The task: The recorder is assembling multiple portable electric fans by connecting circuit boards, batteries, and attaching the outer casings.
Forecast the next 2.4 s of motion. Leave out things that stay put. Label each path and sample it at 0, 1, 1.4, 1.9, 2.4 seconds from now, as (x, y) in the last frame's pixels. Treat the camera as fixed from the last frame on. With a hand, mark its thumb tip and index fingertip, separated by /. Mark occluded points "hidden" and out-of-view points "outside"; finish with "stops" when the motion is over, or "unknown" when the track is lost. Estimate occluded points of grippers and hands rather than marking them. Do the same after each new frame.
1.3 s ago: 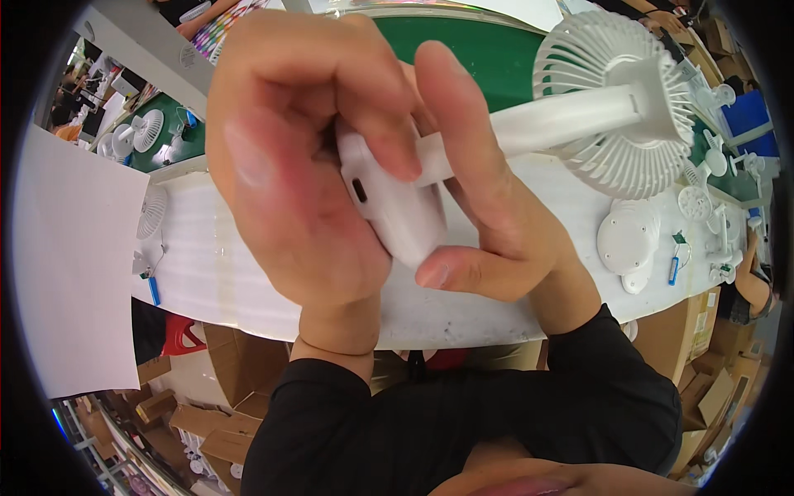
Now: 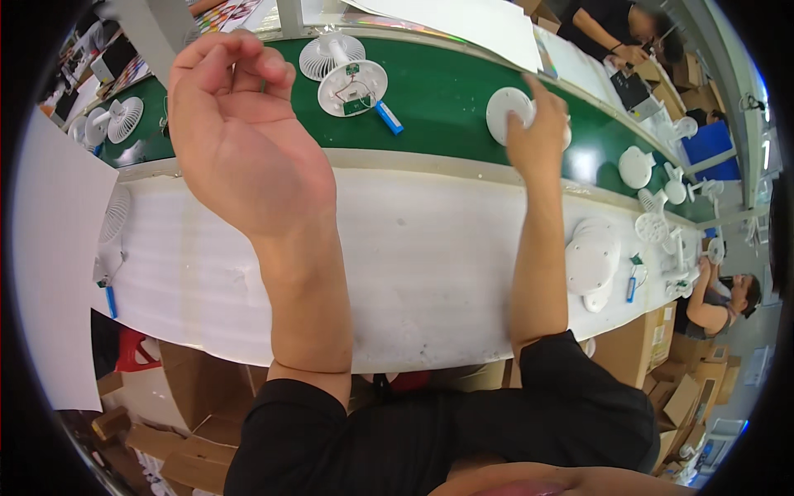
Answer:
white fan with closed base: (526, 119) (580, 130) stops
white fan with open base, circuit board and wired blue battery: (349, 82) (506, 121) (491, 121) (490, 138) (481, 133)
left hand: (205, 69)/(220, 39) (478, 118)/(463, 98) (431, 97)/(433, 84) (435, 123)/(448, 81) (426, 120)/(434, 70)
right hand: (517, 117)/(526, 80) (487, 96)/(502, 90) (470, 91)/(481, 64) (461, 105)/(446, 102) (454, 96)/(440, 93)

